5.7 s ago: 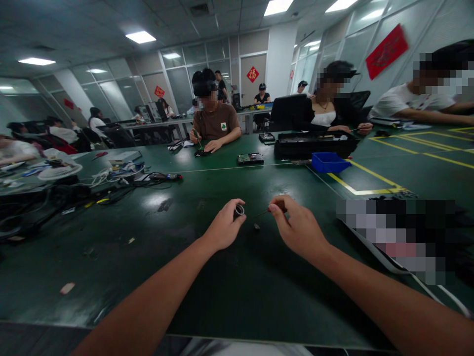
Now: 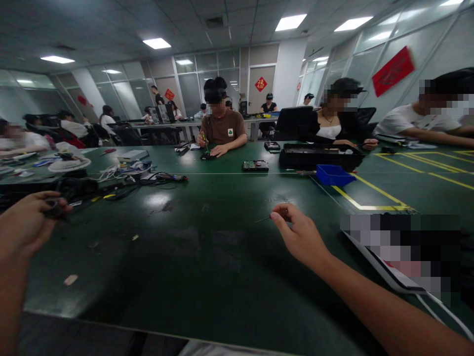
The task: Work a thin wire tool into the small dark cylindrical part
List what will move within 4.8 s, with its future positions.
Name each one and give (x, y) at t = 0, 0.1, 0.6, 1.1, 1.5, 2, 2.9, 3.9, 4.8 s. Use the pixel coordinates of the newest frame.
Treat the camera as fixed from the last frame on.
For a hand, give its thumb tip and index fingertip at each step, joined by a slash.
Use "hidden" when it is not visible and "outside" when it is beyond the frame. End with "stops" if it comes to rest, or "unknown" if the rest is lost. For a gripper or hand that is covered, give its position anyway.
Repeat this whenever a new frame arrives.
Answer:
thin metal tool with red handle: (270, 217) (270, 216) (271, 225) (276, 229) (273, 216) (273, 214) (272, 220) (270, 217) (272, 213)
dark cylindrical part with silver rim: (53, 209) (88, 199) (235, 212) (247, 223) stops
left hand: (63, 205)/(68, 194) (92, 200)/(93, 188) (237, 210)/(242, 205) (251, 230)/(256, 218) (251, 229)/(255, 216) stops
right hand: (273, 214)/(270, 212) (273, 213)/(271, 211) (271, 216)/(272, 223) (275, 216)/(274, 223) (280, 213)/(276, 210) (282, 211)/(276, 210) (276, 212)/(270, 213) (275, 211)/(270, 212) (280, 205)/(275, 208)

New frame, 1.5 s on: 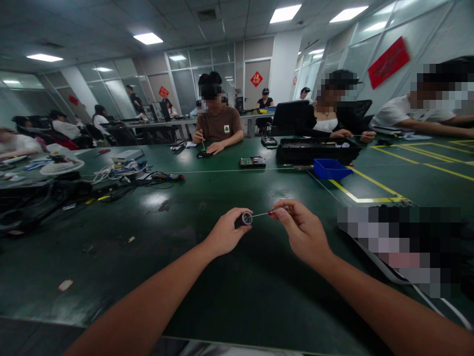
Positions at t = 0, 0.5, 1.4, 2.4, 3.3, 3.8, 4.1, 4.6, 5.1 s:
right hand: (278, 209)/(273, 207) (279, 208)/(273, 207) (274, 208)/(268, 210) (273, 208)/(268, 209) (278, 201)/(273, 205) (279, 201)/(274, 205) (276, 204)/(273, 207) (274, 208)/(268, 217) (274, 209)/(266, 215)

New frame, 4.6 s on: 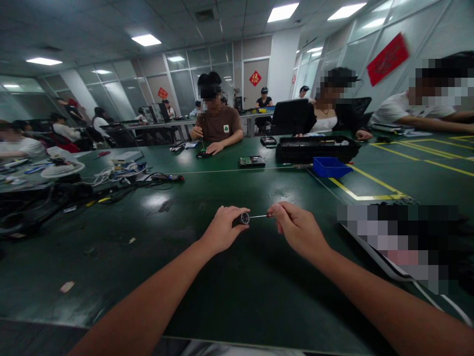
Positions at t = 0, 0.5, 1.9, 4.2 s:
thin metal tool with red handle: (268, 216) (268, 216) (276, 206) (272, 208)
right hand: (273, 207)/(267, 216) (273, 208)/(266, 214) (285, 195)/(280, 201) (279, 197)/(276, 204)

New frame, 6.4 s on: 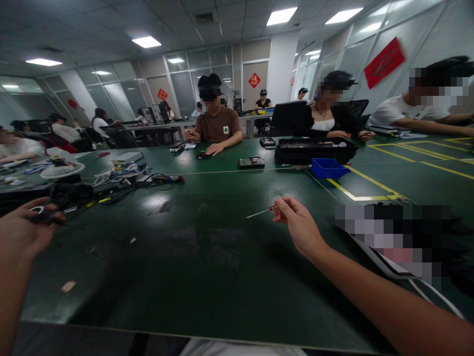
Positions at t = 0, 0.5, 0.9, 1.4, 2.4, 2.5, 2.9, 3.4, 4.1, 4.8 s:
dark cylindrical part with silver rim: hidden (199, 203) (234, 211) (240, 217) (240, 216) (240, 216) (239, 217) (240, 218) (241, 220) (241, 223)
right hand: (276, 199)/(274, 205) (270, 204)/(267, 210) (269, 205)/(270, 214) (275, 202)/(271, 202) (272, 204)/(270, 208) (271, 204)/(274, 214) (269, 210)/(263, 210) (272, 209)/(264, 212) (281, 197)/(277, 203) (272, 206)/(268, 210)

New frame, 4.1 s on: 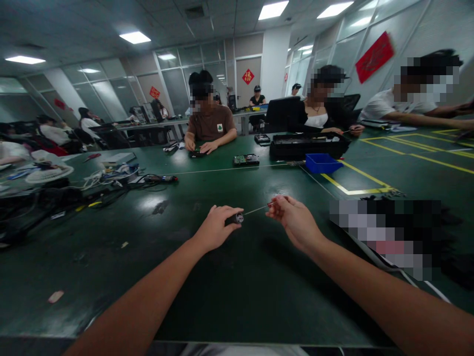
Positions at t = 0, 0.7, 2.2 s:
dark cylindrical part with silver rim: (236, 219) (236, 222) (236, 229)
left hand: (239, 225)/(244, 211) (239, 228)/(246, 213) (246, 234)/(245, 229)
right hand: (275, 194)/(271, 201) (266, 204)/(262, 208) (268, 202)/(264, 206)

